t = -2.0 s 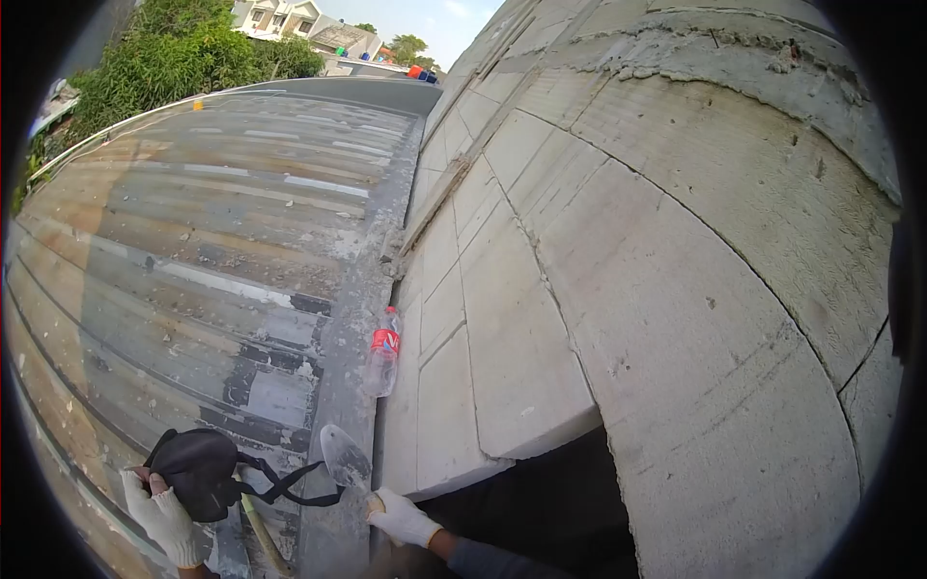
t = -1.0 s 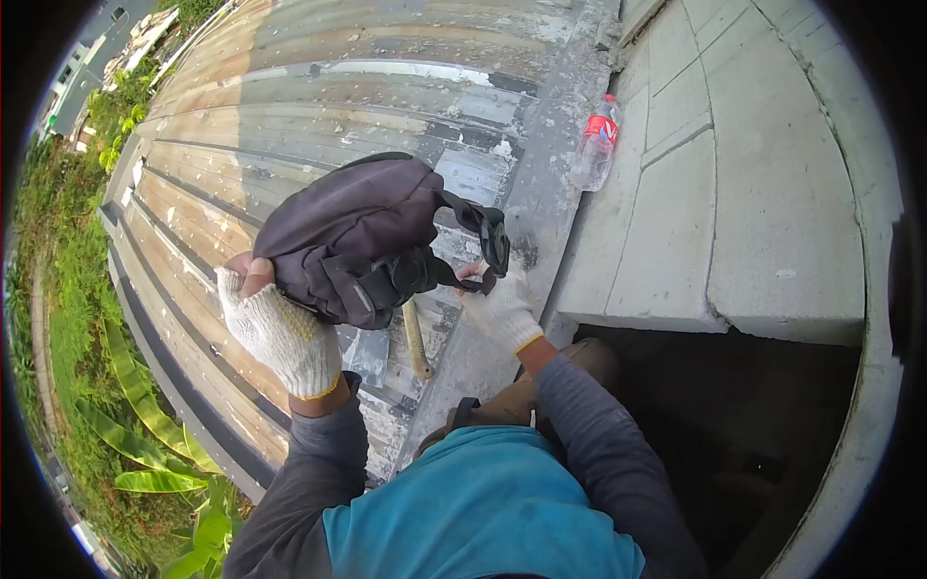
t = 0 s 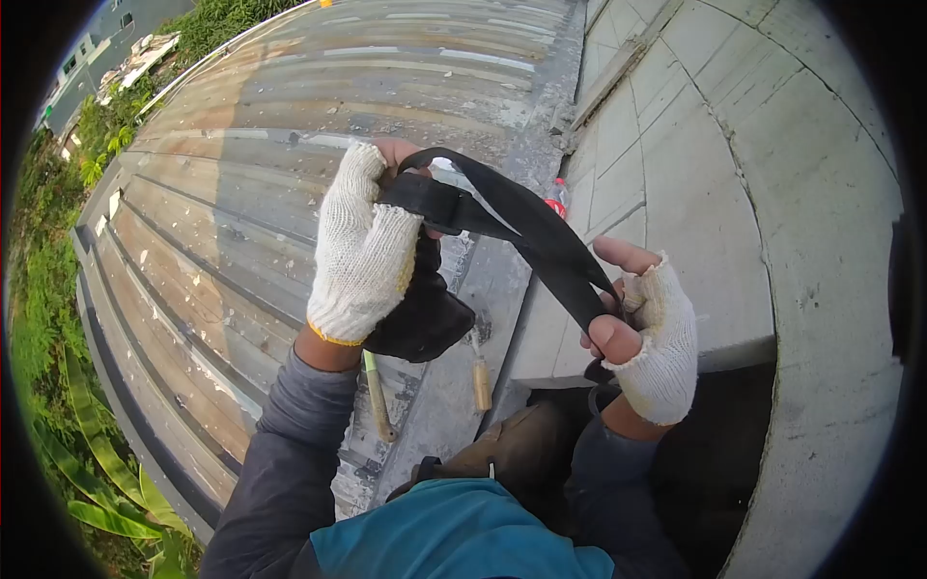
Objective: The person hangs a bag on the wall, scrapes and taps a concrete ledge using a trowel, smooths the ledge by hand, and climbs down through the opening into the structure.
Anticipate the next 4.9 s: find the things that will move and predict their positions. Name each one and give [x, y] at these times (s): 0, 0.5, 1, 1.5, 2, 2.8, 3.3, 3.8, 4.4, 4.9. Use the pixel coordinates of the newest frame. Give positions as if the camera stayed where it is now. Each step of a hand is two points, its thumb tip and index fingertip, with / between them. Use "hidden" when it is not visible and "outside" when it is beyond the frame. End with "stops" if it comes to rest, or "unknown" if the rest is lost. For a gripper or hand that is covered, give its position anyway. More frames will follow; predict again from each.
black waist bag with strap: [423, 307] [439, 228] [615, 110] [575, 155] hidden hidden [665, 169] [684, 160] stops
left hand: [433, 188]/[422, 158] outside unknown
right hand: [572, 334]/[583, 253] [647, 423]/[710, 351] [704, 531]/[745, 510] [723, 523]/[762, 469] [697, 576]/[747, 507] [721, 563]/[754, 499] [697, 577]/[739, 512] outside/[732, 522] [732, 572]/[808, 501] [678, 479]/[690, 490]

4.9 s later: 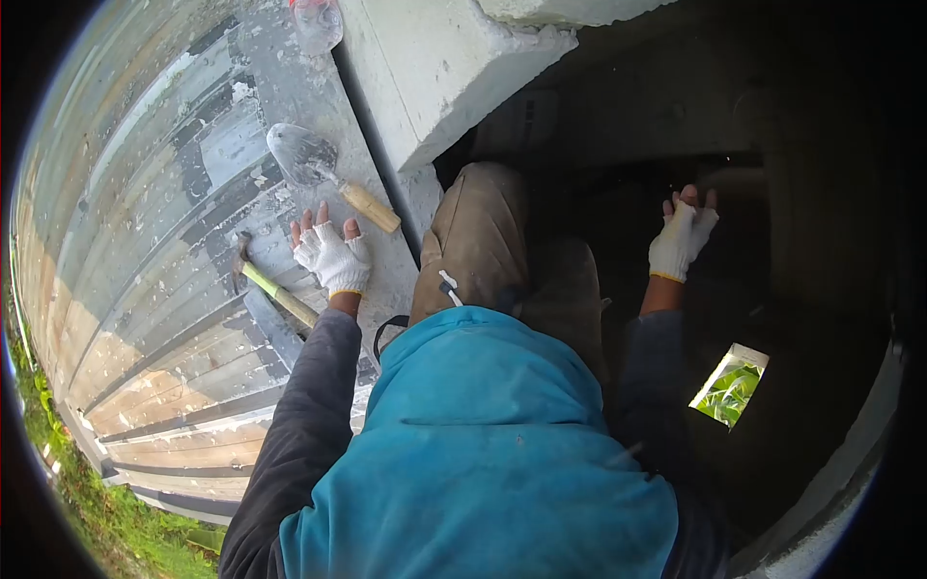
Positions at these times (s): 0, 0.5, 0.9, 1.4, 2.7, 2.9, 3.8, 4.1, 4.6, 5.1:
pointed trowel with wooden handle: [330, 175] [330, 175] [330, 175] [330, 175] [330, 175] [330, 175] [259, 121] [256, 124] [260, 119] [280, 126]
left hand: [351, 219]/[322, 201] [351, 216]/[326, 201] [352, 215]/[328, 201] [337, 214]/[312, 203] [317, 177]/[295, 182] [281, 153]/[275, 160] [310, 225]/[287, 235] stops
right hand: [689, 184]/[707, 189] [579, 354]/[582, 354] [590, 362]/[592, 359] [623, 289]/[626, 282] [466, 160]/[578, 94] [359, 226]/[346, 187] [241, 133]/[258, 130] [249, 133]/[257, 135] [254, 127]/[263, 129] [267, 142]/[274, 147]

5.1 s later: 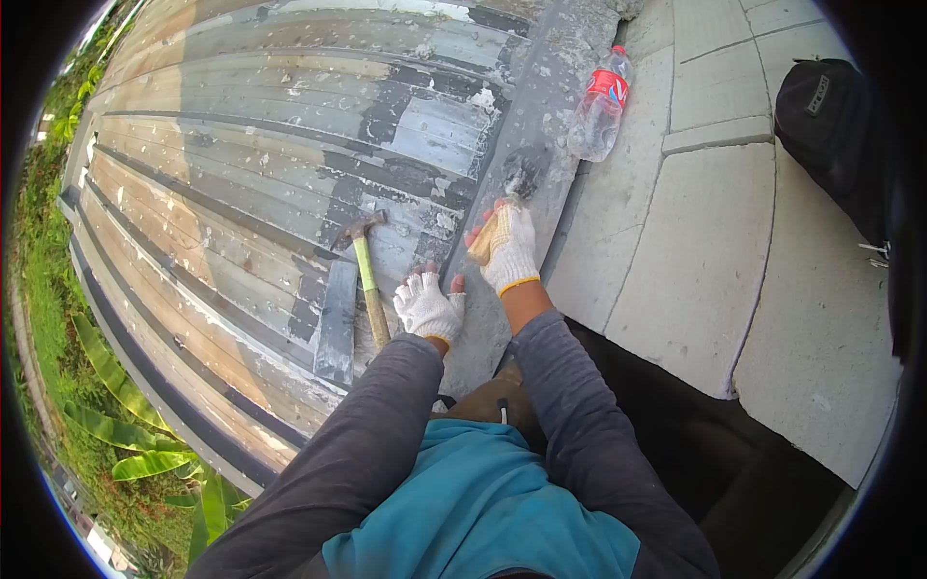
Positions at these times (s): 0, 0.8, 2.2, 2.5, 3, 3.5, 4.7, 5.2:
pointed trowel with wooden handle: [513, 191] [515, 163] [498, 147] [515, 135] [498, 248] [555, 359] [548, 370] [552, 369]
left hand: [457, 277]/[427, 261] [456, 278]/[426, 261] [456, 277]/[425, 260] [455, 278]/[424, 261] [452, 278]/[425, 263] [409, 232]/[408, 221] [568, 238]/[563, 216] [393, 270]/[373, 262]
right hand: [496, 194]/[493, 200] [507, 161]/[493, 165] [494, 155]/[491, 159] [501, 133]/[502, 139] [497, 262]/[489, 265] [547, 419]/[560, 390] stops

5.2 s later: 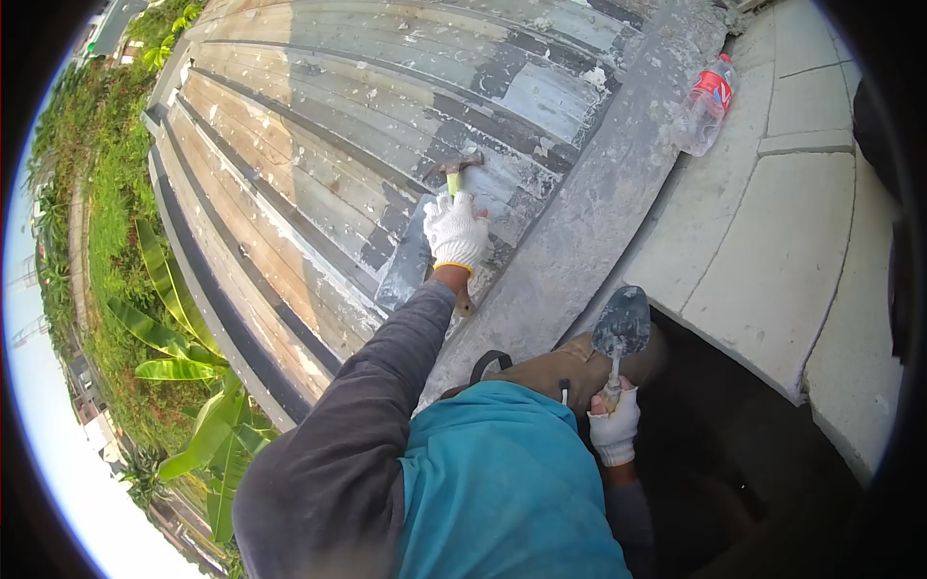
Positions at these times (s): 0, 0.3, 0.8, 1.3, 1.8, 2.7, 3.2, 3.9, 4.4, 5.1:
claw hammer with green and wood handle: [455, 195] [451, 226] [473, 175] [515, 101] [511, 93] [488, 91] stops
rectangular steel finishing trowel: [406, 261] [406, 261] [406, 261] hidden hidden [414, 254] [421, 224] [541, 81] [521, 71] [521, 71]
left hand: [485, 210]/[466, 199] [470, 243]/[446, 238] [485, 201]/[466, 190] [502, 120]/[496, 105] [491, 102]/[494, 96] [392, 247]/[379, 238] [412, 258]/[397, 255] [521, 91]/[525, 86] [471, 123]/[468, 110] [430, 106]/[429, 105]

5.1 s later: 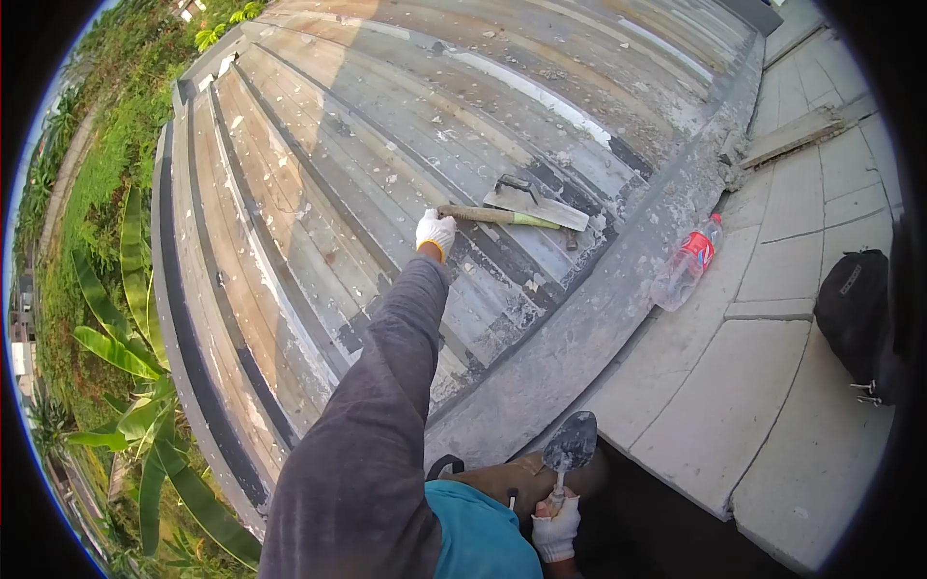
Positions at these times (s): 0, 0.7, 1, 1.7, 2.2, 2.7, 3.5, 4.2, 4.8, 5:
left hand: [445, 214]/[443, 211] [504, 327]/[486, 296] [494, 351]/[499, 342] [479, 334]/[480, 328] [489, 347]/[492, 340] [488, 319]/[490, 318] [502, 291]/[505, 286] [579, 390]/[587, 383] [359, 293]/[358, 279] [382, 292]/[373, 282]

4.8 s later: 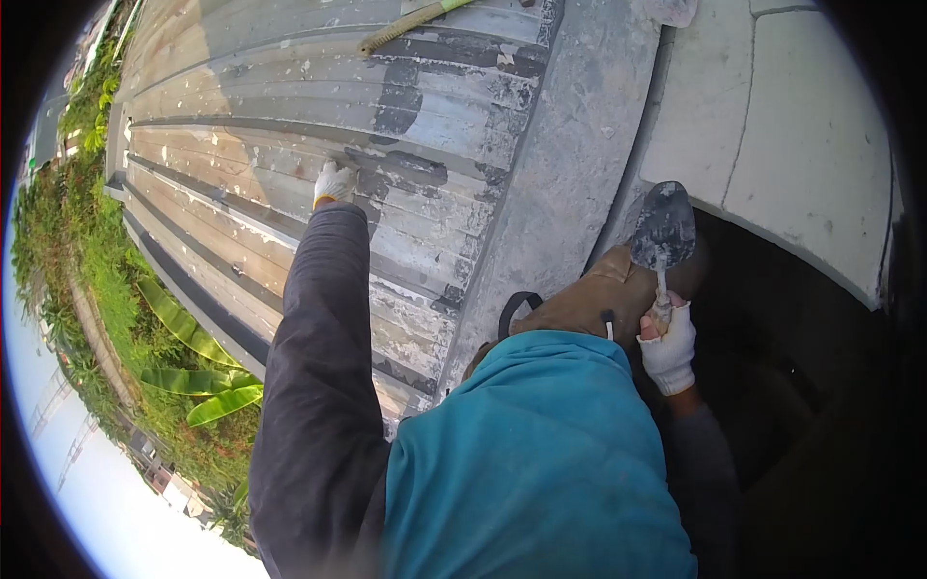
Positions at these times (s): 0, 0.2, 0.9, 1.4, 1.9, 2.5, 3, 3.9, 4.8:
pointed trowel with wooden handle: [662, 258] [663, 255] [631, 234] [611, 176] [587, 124] [605, 100] [593, 95] [607, 134] [548, 157]
left hand: [348, 182]/[340, 171] [363, 165]/[350, 162] [521, 203]/[506, 178] [518, 195]/[502, 174] [522, 195]/[504, 175] [523, 196]/[502, 173] [525, 197]/[503, 174] [524, 199]/[504, 176] [516, 194]/[502, 174]
right hand: [645, 316]/[660, 290] [641, 314]/[660, 288] [631, 295]/[631, 265] [609, 197]/[598, 197] [591, 156]/[582, 153] [602, 124]/[595, 128] [604, 122]/[590, 129] [618, 161]/[603, 162] [546, 198]/[546, 190]

